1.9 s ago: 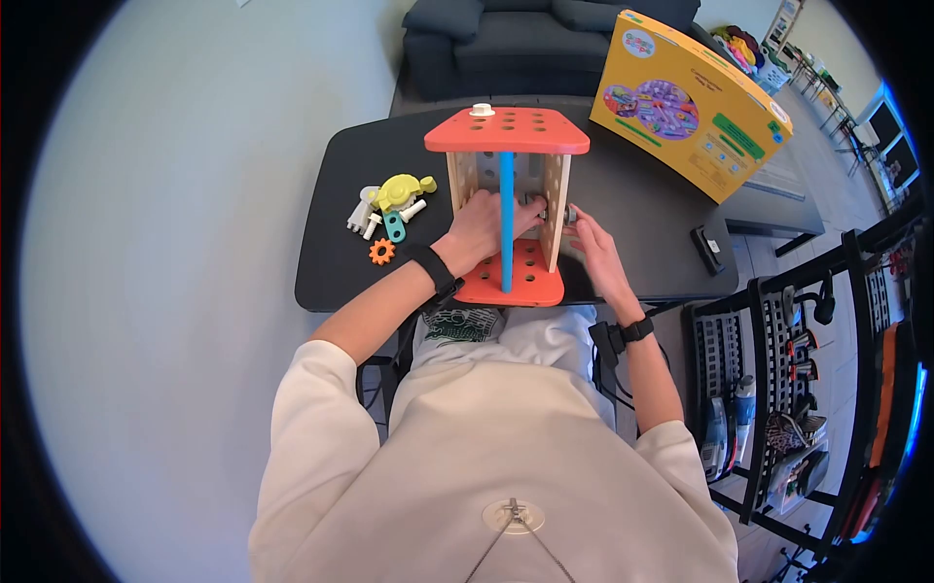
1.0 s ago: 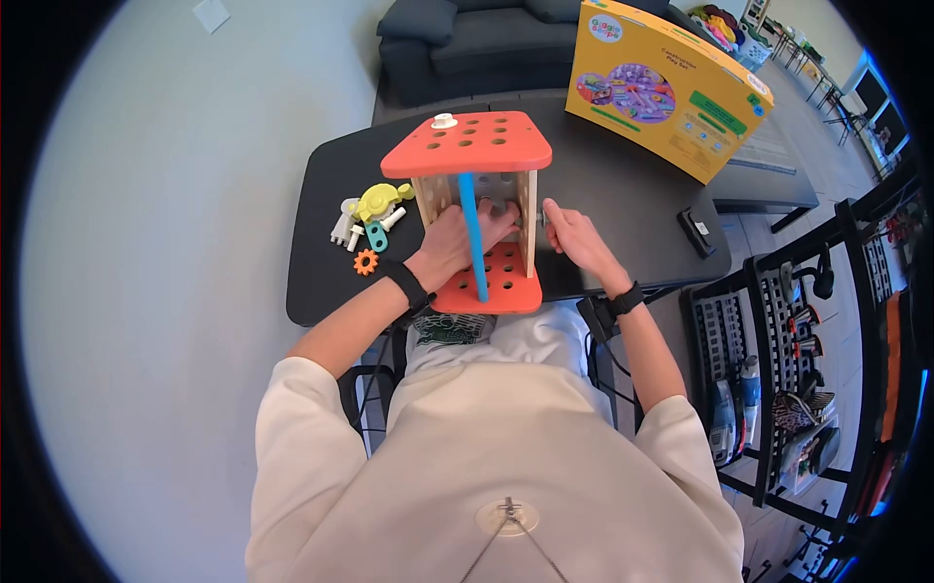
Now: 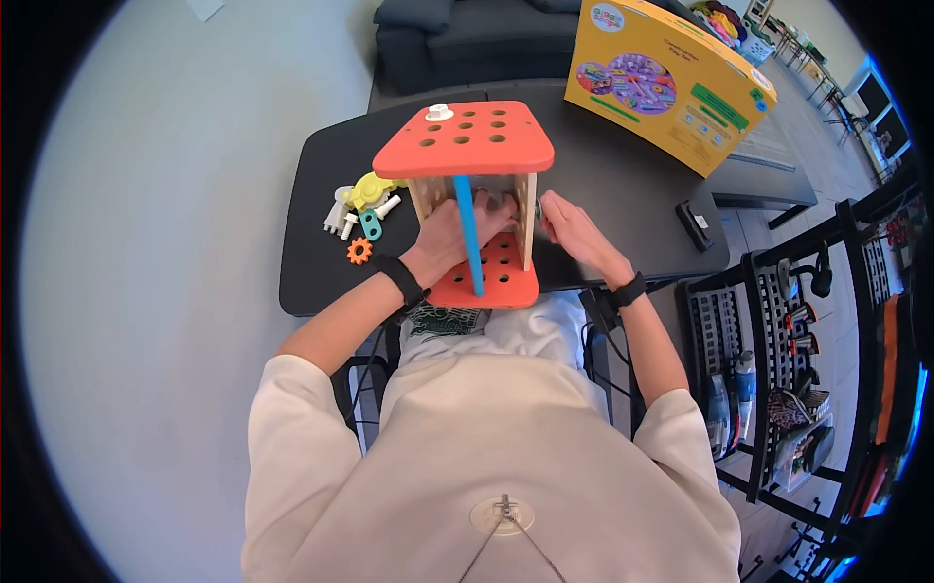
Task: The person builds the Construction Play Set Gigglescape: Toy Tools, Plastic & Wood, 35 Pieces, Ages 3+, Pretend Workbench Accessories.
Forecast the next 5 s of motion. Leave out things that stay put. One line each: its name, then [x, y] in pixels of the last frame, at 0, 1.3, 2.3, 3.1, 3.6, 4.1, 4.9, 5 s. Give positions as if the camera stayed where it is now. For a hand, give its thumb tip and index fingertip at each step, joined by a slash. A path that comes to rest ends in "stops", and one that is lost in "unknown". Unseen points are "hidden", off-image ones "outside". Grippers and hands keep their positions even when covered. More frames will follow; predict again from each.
right hand: [543, 196]/[546, 215] [545, 191]/[546, 224] [543, 195]/[540, 201] [529, 199]/[530, 206] [524, 204]/[529, 208] [529, 200]/[532, 220] [524, 192]/[530, 203] [523, 192]/[531, 206]

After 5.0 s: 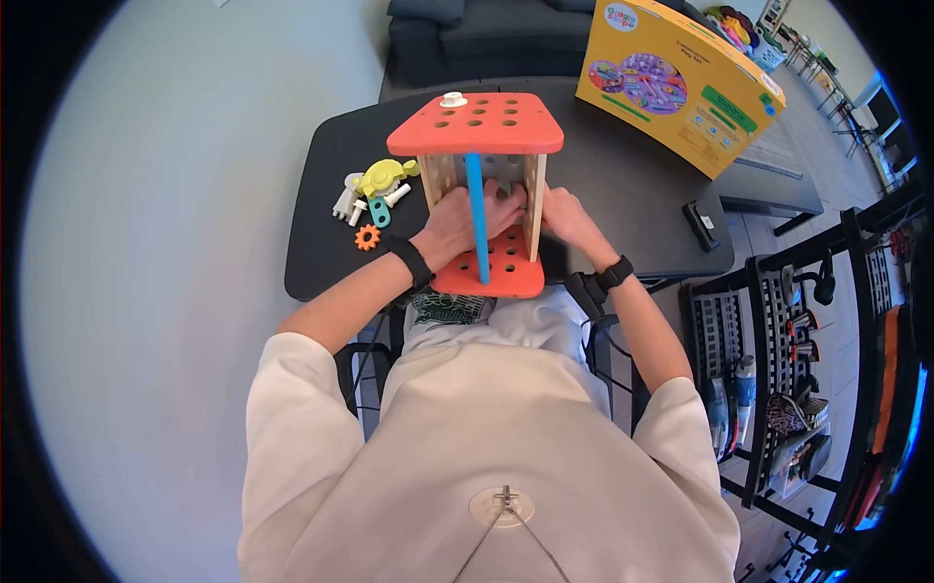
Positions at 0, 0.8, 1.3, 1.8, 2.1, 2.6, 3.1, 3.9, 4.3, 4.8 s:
toy workbench with red ends: [480, 185] [484, 188] [480, 188] [470, 152] [492, 164] [486, 178] stops
white toy bolt: [397, 194] [397, 194] [397, 194] [397, 194] [397, 194] [397, 194] [397, 194] [390, 205] [415, 255] [437, 271]
left hand: [514, 208]/[512, 183] [513, 209]/[510, 186] [504, 212]/[504, 190] [422, 221]/[430, 198] [398, 242]/[401, 227] [371, 229]/[372, 214] [391, 206]/[386, 192] [389, 217]/[378, 211] [417, 275]/[417, 276] [373, 247]/[356, 224]
right hand: [533, 184]/[541, 198] [539, 184]/[533, 197] [513, 221]/[516, 164] [507, 195]/[541, 123] [513, 196]/[519, 131] [505, 215]/[488, 168] [490, 229]/[484, 175] [479, 241]/[471, 212] [422, 283]/[405, 257] [445, 284]/[433, 267]

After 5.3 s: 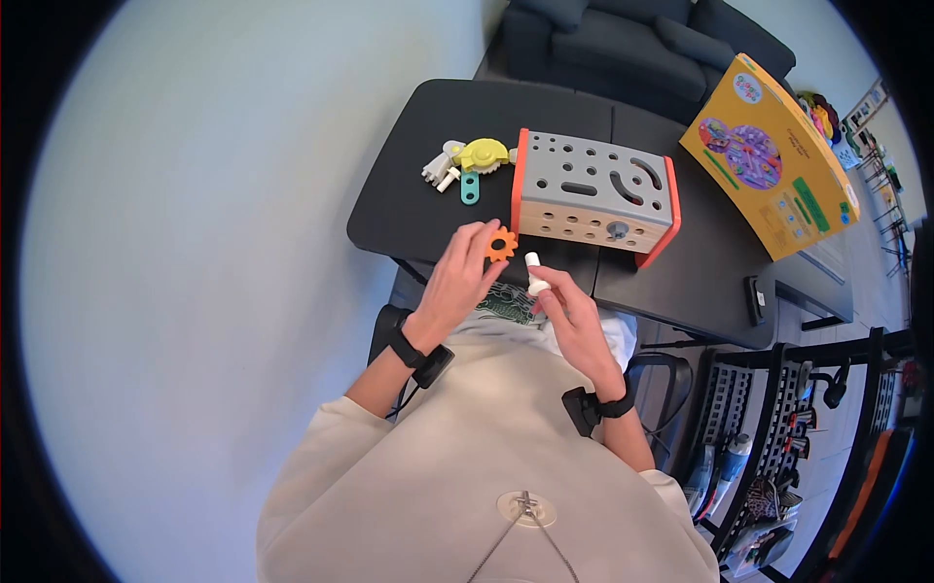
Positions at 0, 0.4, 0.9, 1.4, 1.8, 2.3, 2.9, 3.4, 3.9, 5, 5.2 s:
white toy bolt: [534, 273] [539, 278] [555, 273] [562, 256] [571, 238] [571, 237] [574, 236] [574, 232] [574, 229] [569, 222] [569, 222]
orange toy gear: [499, 243] [541, 253] [554, 252] [570, 256] [572, 247] [571, 243] [574, 239] [573, 228] [574, 224] [570, 216] [570, 216]
left hand: [499, 260]/[495, 219] [521, 269]/[537, 234] [535, 268]/[551, 233] [554, 272]/[564, 237] [553, 263]/[560, 229] [565, 247]/[568, 183] [568, 246]/[566, 187] [567, 234]/[567, 187] [569, 228]/[567, 184] [457, 189]/[451, 177] [451, 186]/[438, 178]
right hand: [543, 289]/[532, 264] [545, 286]/[534, 263] [557, 280]/[552, 254] [562, 268]/[579, 237] [572, 258]/[581, 235] [576, 256]/[584, 233] [582, 252]/[594, 228] [581, 240]/[600, 225] [578, 233]/[610, 181] [574, 223]/[607, 173] [574, 224]/[608, 174]

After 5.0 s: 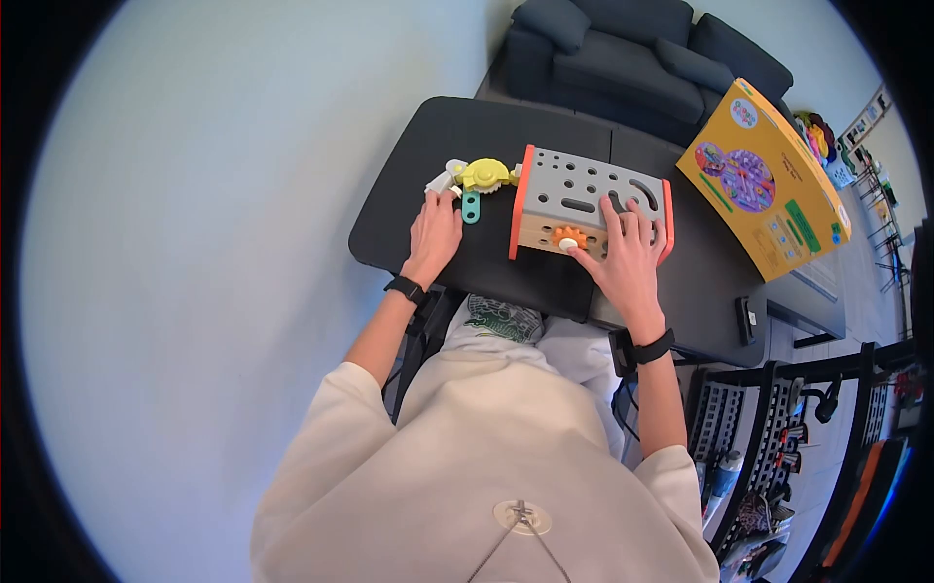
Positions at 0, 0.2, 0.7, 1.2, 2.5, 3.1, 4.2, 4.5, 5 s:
white toy bolt: [454, 192] [452, 195] [500, 165] [668, 212] [654, 217] stops
left hand: [459, 208]/[453, 196] [452, 204]/[440, 196] [502, 180]/[481, 179] [659, 219]/[645, 206] [641, 216]/[662, 190] [646, 224]/[660, 187] [664, 231]/[653, 164] [659, 219]/[655, 163] [656, 228]/[656, 167]
right hand: [572, 245]/[606, 198] [572, 246]/[607, 198] [608, 225]/[619, 198] [687, 206]/[683, 198] [676, 215]/[664, 206] [672, 212]/[663, 204] [666, 202]/[663, 202] [666, 204]/[668, 199] [665, 210]/[672, 203]

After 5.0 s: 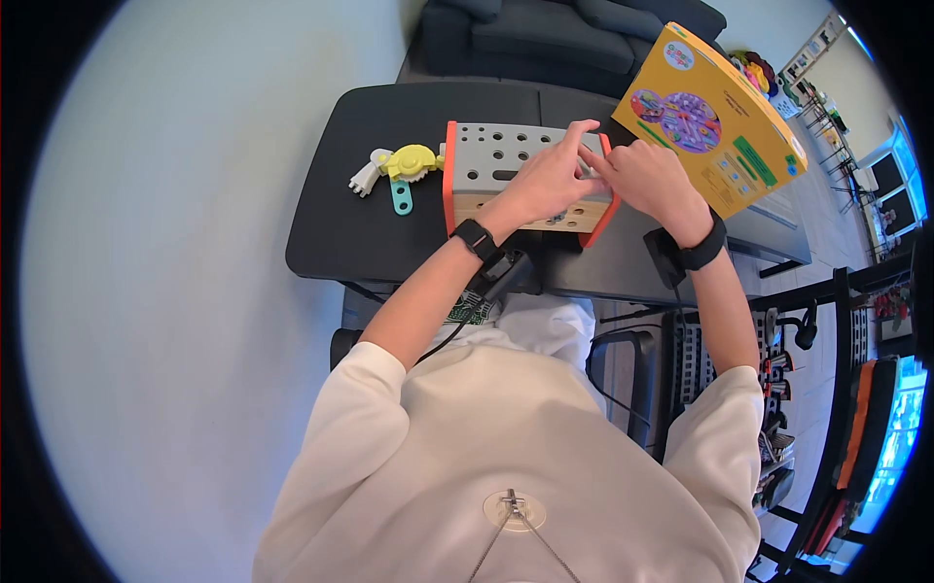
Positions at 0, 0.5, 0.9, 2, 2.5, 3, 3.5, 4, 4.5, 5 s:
left hand: [600, 185]/[591, 122] [599, 183]/[593, 114] [602, 188]/[599, 118] [576, 177]/[593, 120] [591, 182]/[591, 121] [593, 185]/[588, 114] [597, 185]/[585, 106] [591, 182]/[584, 105] [581, 180]/[586, 106] [577, 177]/[578, 103]
right hand: [607, 164]/[613, 157] [598, 164]/[614, 162] [596, 168]/[611, 164] [604, 171]/[612, 169] [603, 174]/[615, 169] [603, 172]/[616, 169] [599, 177]/[613, 171] [605, 172]/[617, 176] [597, 173]/[610, 166] [594, 180]/[599, 162]

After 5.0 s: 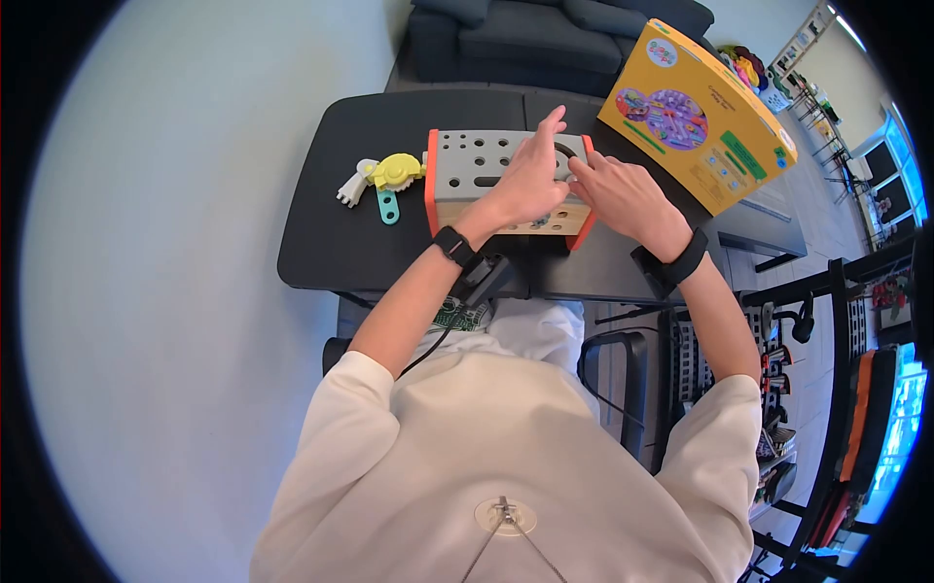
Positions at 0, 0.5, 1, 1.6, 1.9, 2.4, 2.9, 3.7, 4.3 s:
teal three-hole strip: [387, 206] [386, 206] [385, 207] [448, 177] stops
yellow toy circular saw: [391, 172] [391, 172] [391, 172] [391, 172] [391, 172] [386, 171] [375, 118] [441, 123] [450, 125]
left hand: [559, 180]/[557, 106] [395, 154]/[395, 149] [395, 219]/[371, 226] [433, 192]/[409, 183] [427, 181]/[431, 148] [366, 194]/[354, 163] [373, 150]/[368, 145] [444, 127]/[449, 116] [440, 142]/[447, 106]
right hand: [577, 183]/[581, 164] [576, 181]/[591, 173] [569, 183]/[581, 176] [485, 187]/[491, 157] [478, 196]/[483, 171] [473, 197]/[483, 171] [507, 153]/[512, 132] [489, 122]/[453, 91] [567, 144]/[539, 107]

